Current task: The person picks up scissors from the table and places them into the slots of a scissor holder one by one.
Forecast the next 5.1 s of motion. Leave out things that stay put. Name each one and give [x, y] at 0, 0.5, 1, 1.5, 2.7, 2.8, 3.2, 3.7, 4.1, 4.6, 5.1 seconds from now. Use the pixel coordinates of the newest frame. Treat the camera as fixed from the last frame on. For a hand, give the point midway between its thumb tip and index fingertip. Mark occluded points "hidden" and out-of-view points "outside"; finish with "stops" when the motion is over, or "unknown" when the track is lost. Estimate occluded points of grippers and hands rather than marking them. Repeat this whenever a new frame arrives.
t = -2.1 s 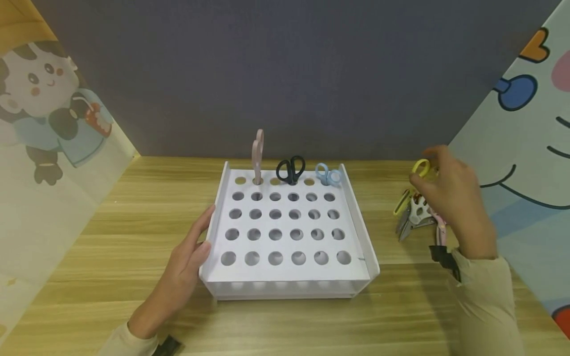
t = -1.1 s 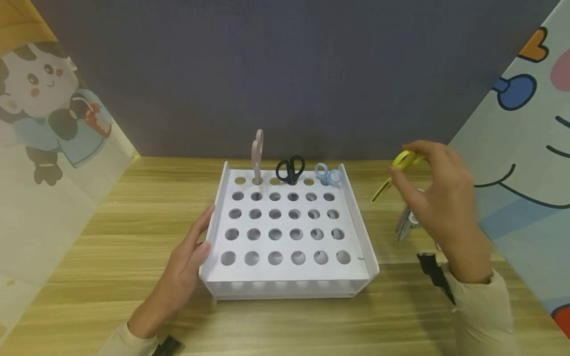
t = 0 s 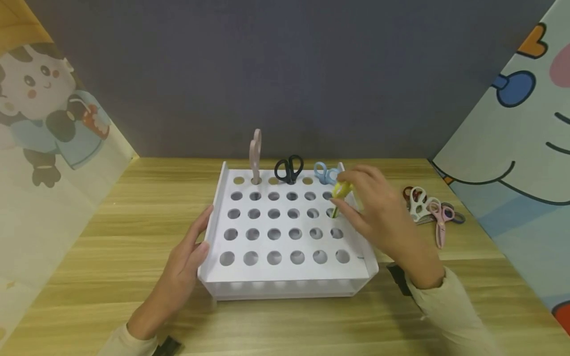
yellow scissors: [339, 196] [331, 210] stops
right hand: [339, 191] [332, 206] [342, 198] [377, 178] [445, 194] [444, 197] [442, 208] [444, 210] [445, 206] [447, 203] [441, 198]

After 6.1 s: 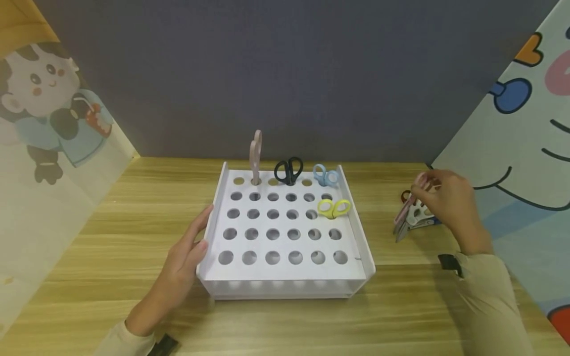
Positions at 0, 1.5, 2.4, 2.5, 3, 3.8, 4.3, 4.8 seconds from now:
small pink scissors: [411, 200] [402, 174] [334, 177] [325, 179] [297, 192] [291, 210] stops
right hand: [424, 184] [424, 161] [348, 165] [336, 169] [301, 187] [299, 211] [319, 207] [335, 198]

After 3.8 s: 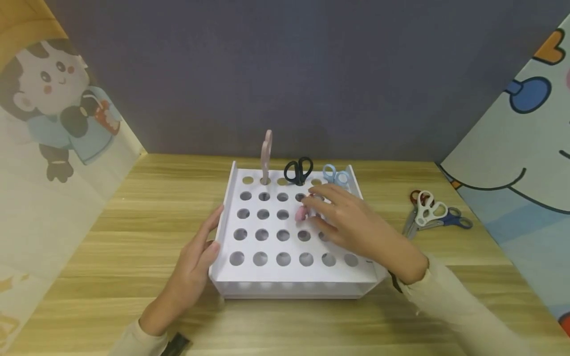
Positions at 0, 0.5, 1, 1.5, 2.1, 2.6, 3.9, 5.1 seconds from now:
right hand: [310, 213] [331, 209] [347, 200] [380, 180] [412, 173] [427, 179] [429, 204] [421, 212]

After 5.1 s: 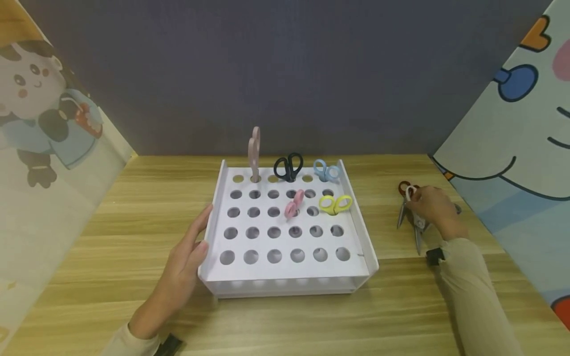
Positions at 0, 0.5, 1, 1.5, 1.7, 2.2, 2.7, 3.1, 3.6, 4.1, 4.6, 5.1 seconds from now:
white scissors: [417, 216] [413, 208] [416, 191] [409, 181] [412, 179] [409, 176] [405, 168] [403, 164] [399, 149] [367, 137] [318, 142] [270, 158]
right hand: [414, 204] [417, 192] [424, 172] [424, 165] [424, 163] [416, 161] [413, 158] [426, 141] [415, 128] [384, 118] [328, 126] [269, 150]

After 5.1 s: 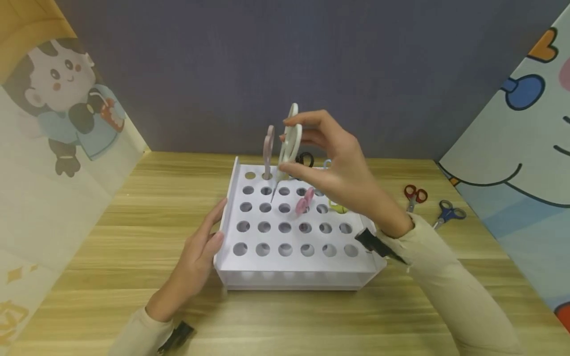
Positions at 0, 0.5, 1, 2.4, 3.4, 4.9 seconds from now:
white scissors: [286, 155] [267, 175] [264, 188] stops
right hand: [287, 147] [262, 171] [257, 189] [345, 184] [432, 165] [453, 214]

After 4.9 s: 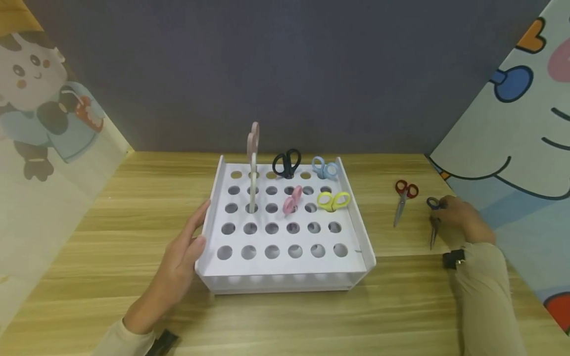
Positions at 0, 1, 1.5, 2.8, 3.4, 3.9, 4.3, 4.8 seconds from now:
dark blue and gray scissors: [436, 218] [428, 211] [432, 204] [437, 174] [429, 180] [436, 200] [428, 211] [359, 233]
right hand: [444, 209] [440, 193] [441, 182] [440, 159] [430, 156] [425, 165] [413, 182] [352, 225]

